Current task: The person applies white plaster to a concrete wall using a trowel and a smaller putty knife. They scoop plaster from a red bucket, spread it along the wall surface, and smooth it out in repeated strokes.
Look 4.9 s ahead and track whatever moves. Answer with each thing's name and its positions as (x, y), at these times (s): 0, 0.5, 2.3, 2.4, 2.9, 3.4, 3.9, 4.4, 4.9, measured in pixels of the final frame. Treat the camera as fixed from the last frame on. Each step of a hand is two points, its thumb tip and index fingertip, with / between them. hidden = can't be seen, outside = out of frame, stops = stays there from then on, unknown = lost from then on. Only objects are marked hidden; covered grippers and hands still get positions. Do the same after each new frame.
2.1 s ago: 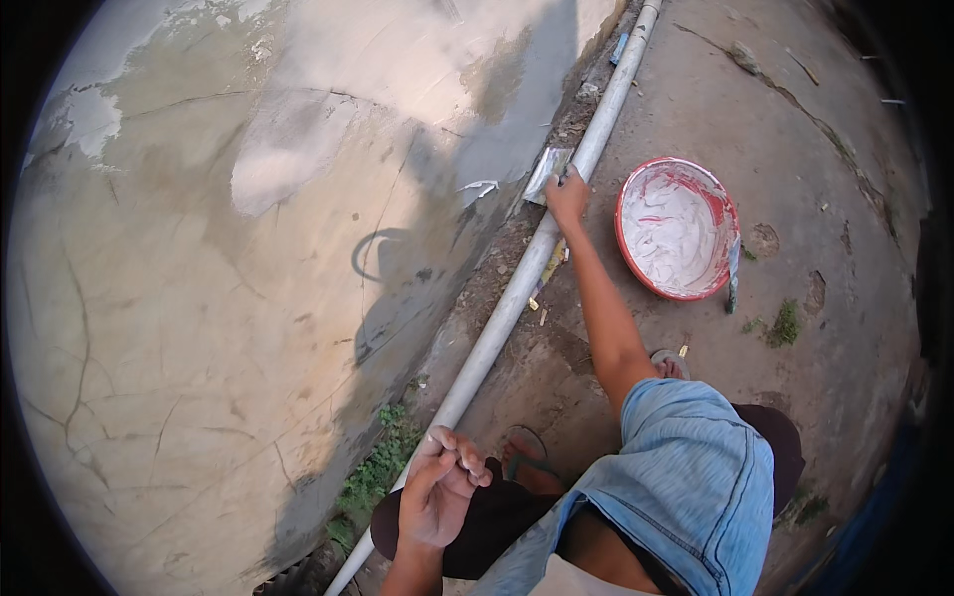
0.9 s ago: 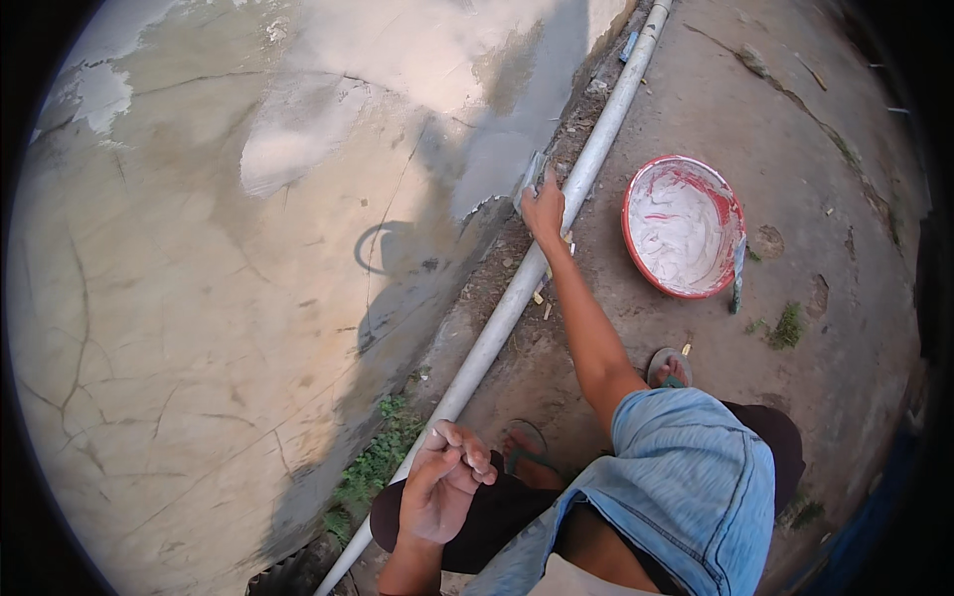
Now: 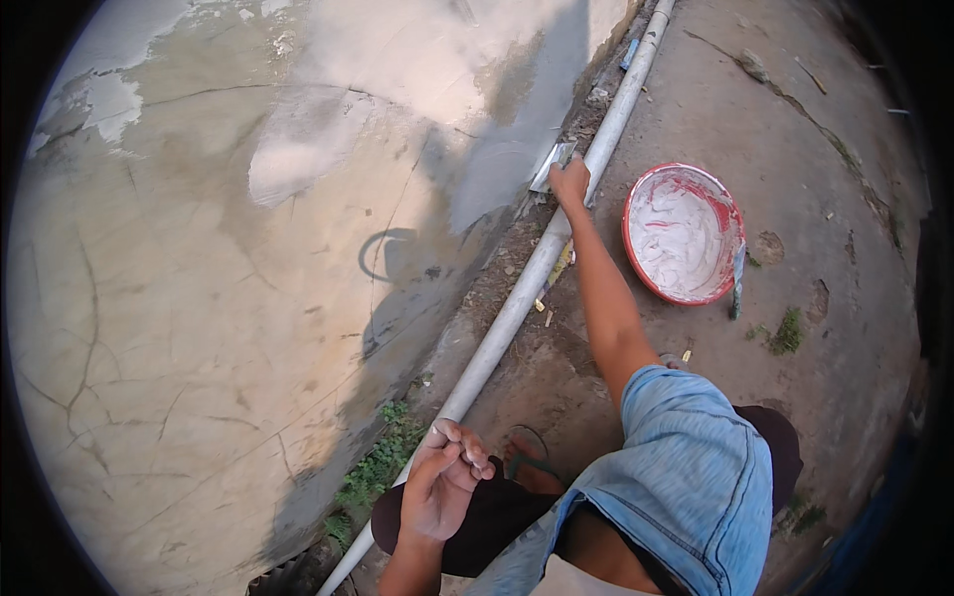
flat rectangular metal trowel: (553, 167) (473, 141) (590, 113) (584, 112) (517, 21) (593, 130) (525, 90) (577, 42) (602, 46)
right hand: (554, 164)/(565, 159) (457, 177)/(475, 138) (595, 110)/(607, 101) (591, 108)/(602, 99) (500, 47)/(513, 24) (597, 130)/(611, 119) (522, 110)/(531, 84) (579, 62)/(584, 42) (600, 68)/(608, 51)

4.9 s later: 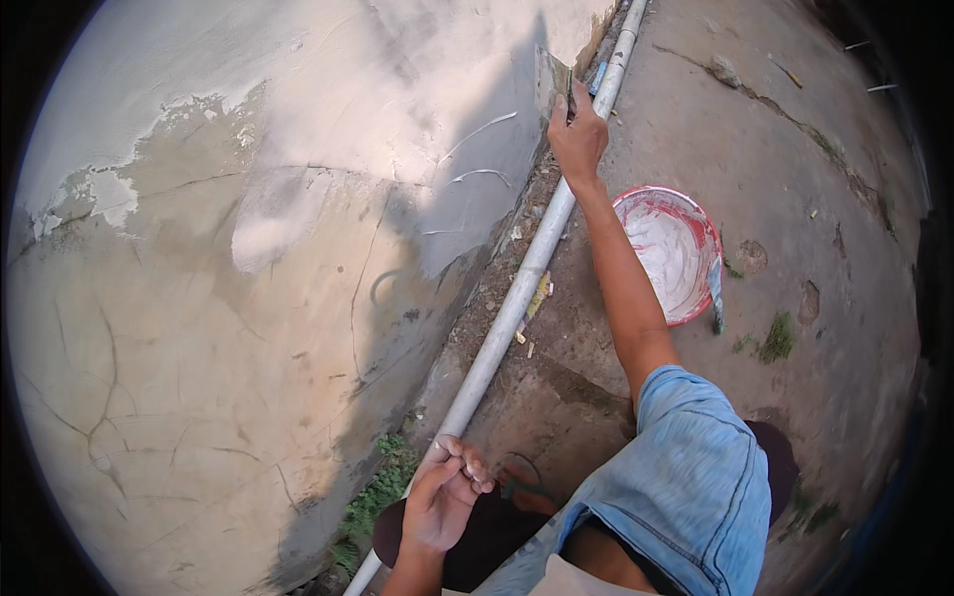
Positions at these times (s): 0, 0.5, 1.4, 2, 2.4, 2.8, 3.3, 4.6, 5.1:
flat rectangular metal trowel: (553, 82) (388, 205) (386, 251) (529, 167) (463, 219) (511, 221) (528, 194) (473, 272) (406, 332)
left hand: (451, 458)/(452, 451) (448, 457)/(450, 450) (447, 459)/(449, 452) (430, 473)/(433, 464) (436, 470)/(440, 462) (435, 456)/(440, 448) (434, 461)/(438, 454) (400, 498)/(406, 490) (407, 493)/(412, 486)
right hand: (553, 105)/(559, 85) (413, 242)/(390, 208) (401, 291)/(386, 256) (533, 176)/(540, 161) (463, 249)/(463, 219) (520, 238)/(527, 228) (528, 197)/(538, 186) (464, 273)/(471, 270) (418, 356)/(424, 342)

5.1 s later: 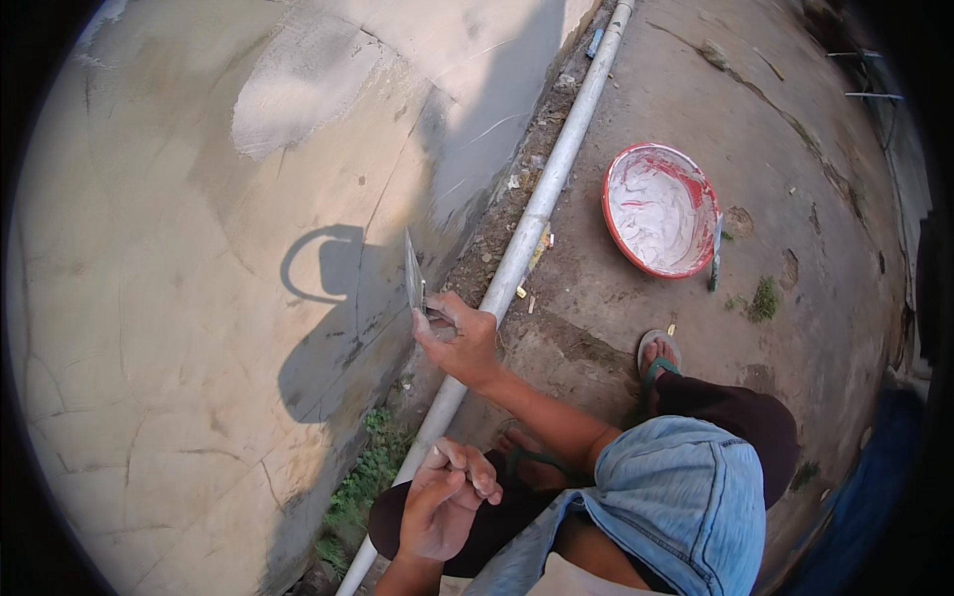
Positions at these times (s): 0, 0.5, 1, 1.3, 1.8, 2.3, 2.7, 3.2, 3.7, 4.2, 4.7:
flat rectangular metal trowel: (414, 276) (544, 133) (510, 154) (437, 228) (532, 167) (460, 218) (451, 290) (538, 123) (493, 60) (540, 107) (472, 119)
left hand: (452, 474)/(454, 463) (448, 481)/(448, 470) (462, 475)/(464, 463) (462, 473)/(463, 461) (458, 483)/(459, 471) (469, 487)/(470, 477) (464, 475)/(465, 461) unknown
right hand: (429, 304)/(436, 287) (549, 135)/(562, 122) (508, 170)/(516, 144) (449, 268)/(442, 237) (534, 172)/(549, 159) (450, 246)/(458, 210) (472, 296)/(476, 267) (545, 118)/(554, 111) (480, 85)/(493, 46) (540, 142)/(547, 115) (468, 154)/(477, 115)

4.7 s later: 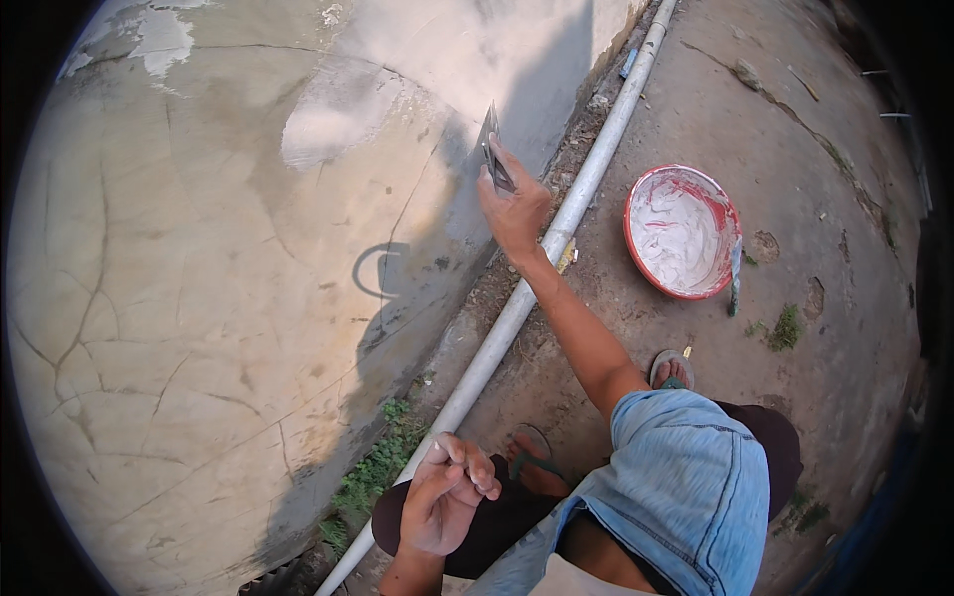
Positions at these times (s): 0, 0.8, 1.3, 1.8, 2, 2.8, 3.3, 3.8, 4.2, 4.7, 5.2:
flat rectangular metal trowel: (490, 143) (537, 162) (391, 245) (449, 286) (467, 299) (485, 299) (465, 325) (472, 374) (483, 282) (628, 151) (578, 34)
left hand: (451, 467)/(456, 456) (448, 457)/(453, 447) (467, 440)/(471, 430) (451, 459)/(457, 452) (446, 469)/(451, 461) (449, 435)/(454, 428) (385, 369)/(432, 357) (434, 371)/(434, 378) (410, 357)/(403, 352) (584, 373)/(572, 346) (532, 378)/(522, 347)
right hand: (486, 175)/(494, 139) (531, 170)/(541, 159) (417, 300)/(412, 279) (431, 304)/(443, 273) (497, 273)/(500, 259) (492, 296)/(486, 292) (516, 269)/(510, 262) (501, 328)/(469, 298) (490, 272)/(483, 264) (639, 150)/(629, 137) (578, 46)/(582, 30)

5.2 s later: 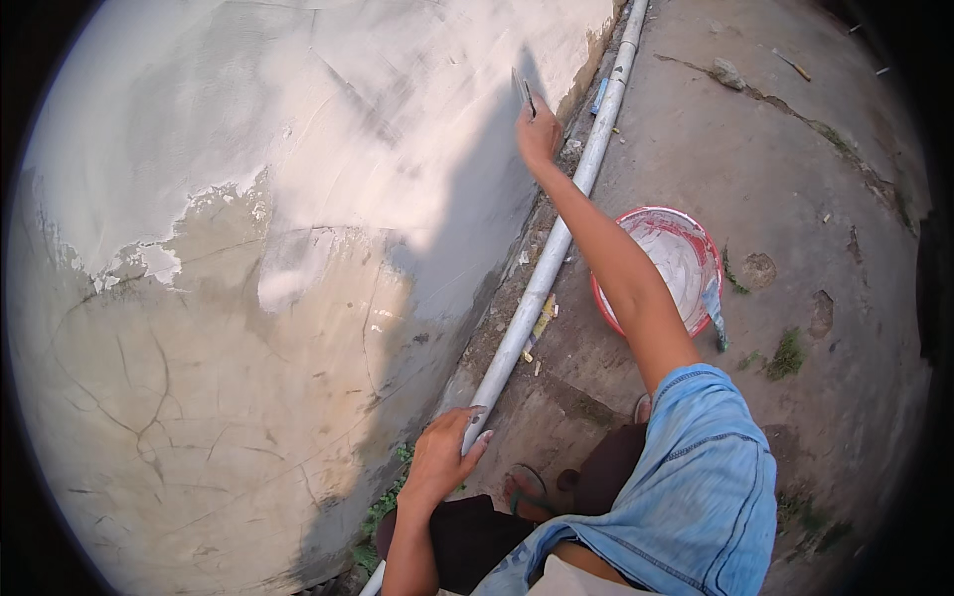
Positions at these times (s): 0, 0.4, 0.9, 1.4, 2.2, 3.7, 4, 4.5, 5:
flat rectangular metal trowel: (523, 94) (402, 230) (553, 135) (391, 342) (436, 323) (496, 326) (513, 286) (504, 288) (494, 324)
left hand: (487, 436)/(479, 411) (488, 453)/(481, 428) (487, 466)/(478, 438) (483, 467)/(476, 441) (477, 486)/(470, 455) (489, 481)/(480, 463) (487, 482)/(479, 454) (493, 484)/(488, 451) (511, 482)/(511, 448)
right hand: (526, 105)/(530, 85) (417, 268)/(392, 229) (544, 146)/(552, 129) (416, 355)/(390, 343) (437, 347)/(432, 316) (507, 314)/(509, 313) (522, 271)/(526, 276) (505, 266)/(508, 267) (507, 327)/(510, 325)

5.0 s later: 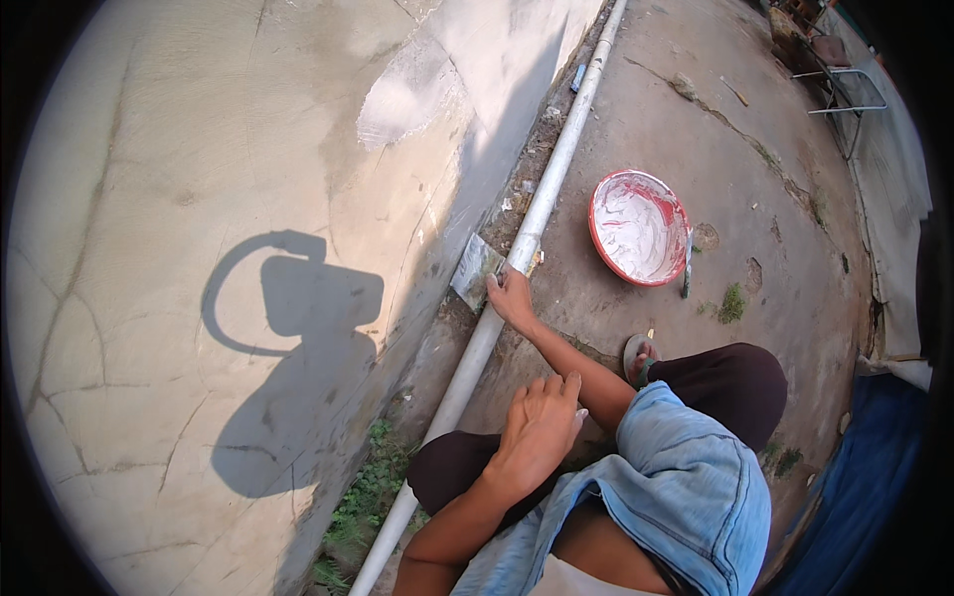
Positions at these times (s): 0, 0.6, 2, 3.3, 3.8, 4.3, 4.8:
flat rectangular metal trowel: (477, 271) (494, 229) (571, 238) (588, 131) (603, 128) (547, 176) (601, 190)
left hand: (579, 416)/(573, 378) (562, 419)/(550, 385) (561, 231)/(561, 228) (591, 135)/(584, 136) (615, 132)/(602, 134) (568, 180)/(540, 194) (620, 212)/(608, 211)
right hand: (489, 276)/(489, 274) (507, 224)/(510, 230) (703, 262)/(699, 268) (709, 152)/(711, 156) (724, 114)/(739, 104) (718, 111)/(735, 96) (731, 118)/(738, 115)

